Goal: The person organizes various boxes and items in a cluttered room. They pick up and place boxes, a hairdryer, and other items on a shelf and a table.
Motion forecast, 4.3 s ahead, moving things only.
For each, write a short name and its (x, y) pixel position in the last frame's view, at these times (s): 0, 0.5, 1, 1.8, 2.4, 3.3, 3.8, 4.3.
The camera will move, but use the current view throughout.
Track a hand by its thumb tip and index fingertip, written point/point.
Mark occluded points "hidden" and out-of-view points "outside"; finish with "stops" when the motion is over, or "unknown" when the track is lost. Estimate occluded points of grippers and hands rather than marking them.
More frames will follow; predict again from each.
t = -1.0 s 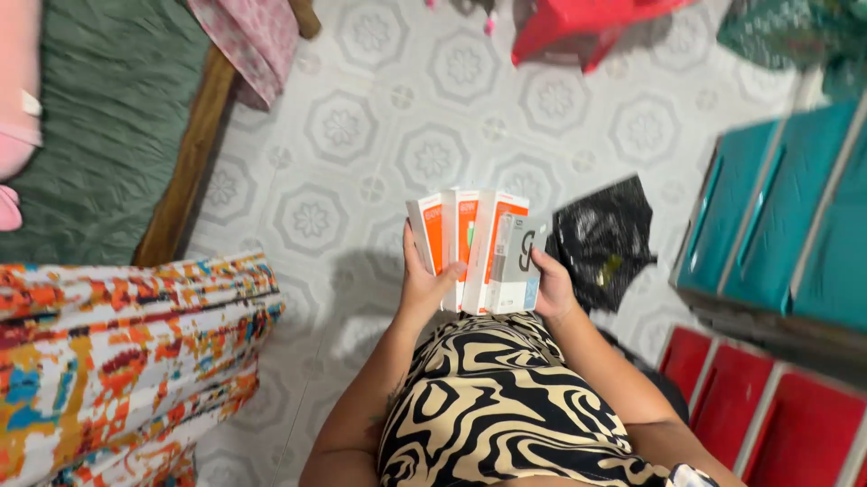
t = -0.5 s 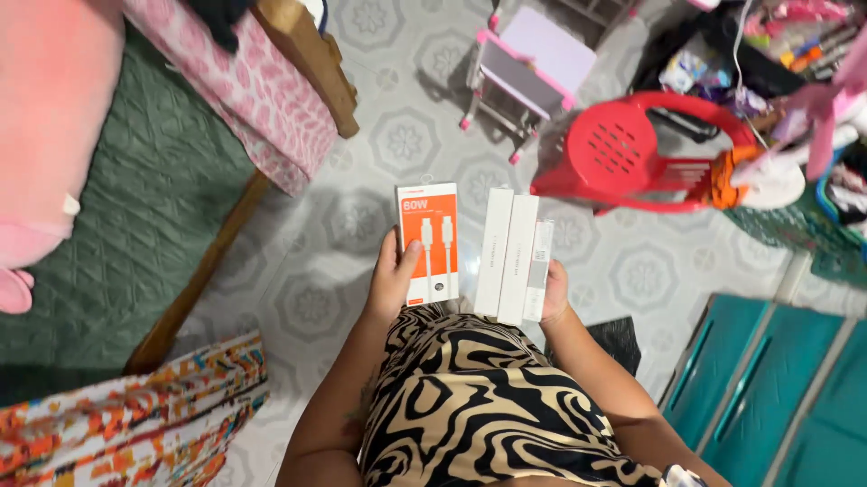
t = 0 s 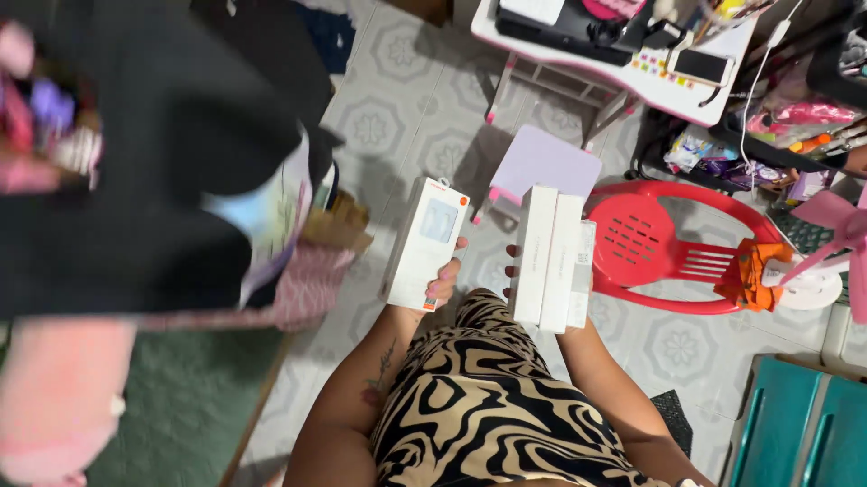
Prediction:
small grey box with a dark logo: (581, 275) (559, 136) (543, 33) outside outside outside outside outside
stack of orange and white cable boxes: (547, 258) (589, 65) (516, 16) outside outside outside outside outside
orange and white 60W cable box: (427, 245) (468, 23) outside hidden hidden hidden hidden hidden
left hand: (427, 240)/(462, 242) (446, 21)/(473, 27) outside outside outside outside outside outside
right hand: (578, 247)/(527, 232) (598, 74)/(559, 57) (554, 19)/(547, 20) outside outside outside outside outside

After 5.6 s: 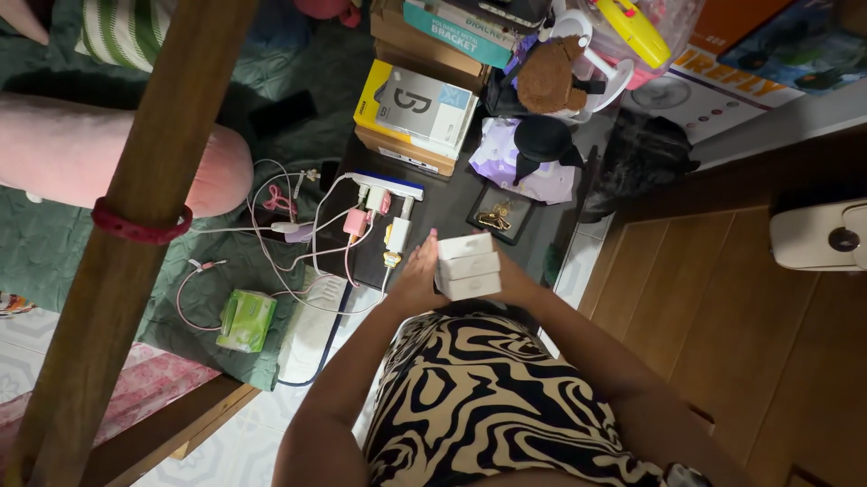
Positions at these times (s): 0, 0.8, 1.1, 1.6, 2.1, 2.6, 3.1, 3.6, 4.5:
stack of orange and white cable boxes: (467, 266) (457, 226) (432, 146) (426, 80) (417, 91) stops
left hand: (450, 299)/(430, 231) (463, 272)/(441, 218) (437, 159)/(432, 134) (355, 71)/(351, 69) (362, 76)/(362, 78) (358, 68)/(359, 78) (361, 69)/(365, 85) (358, 69)/(361, 81) (338, 95)/(341, 93)
right hand: (465, 294)/(471, 235) (462, 277)/(480, 204) (486, 204)/(505, 140) (478, 85)/(473, 77) (465, 86)/(462, 77) (465, 87)/(468, 79) (466, 88)/(466, 83) (465, 88)/(469, 78) (490, 120)/(500, 104)

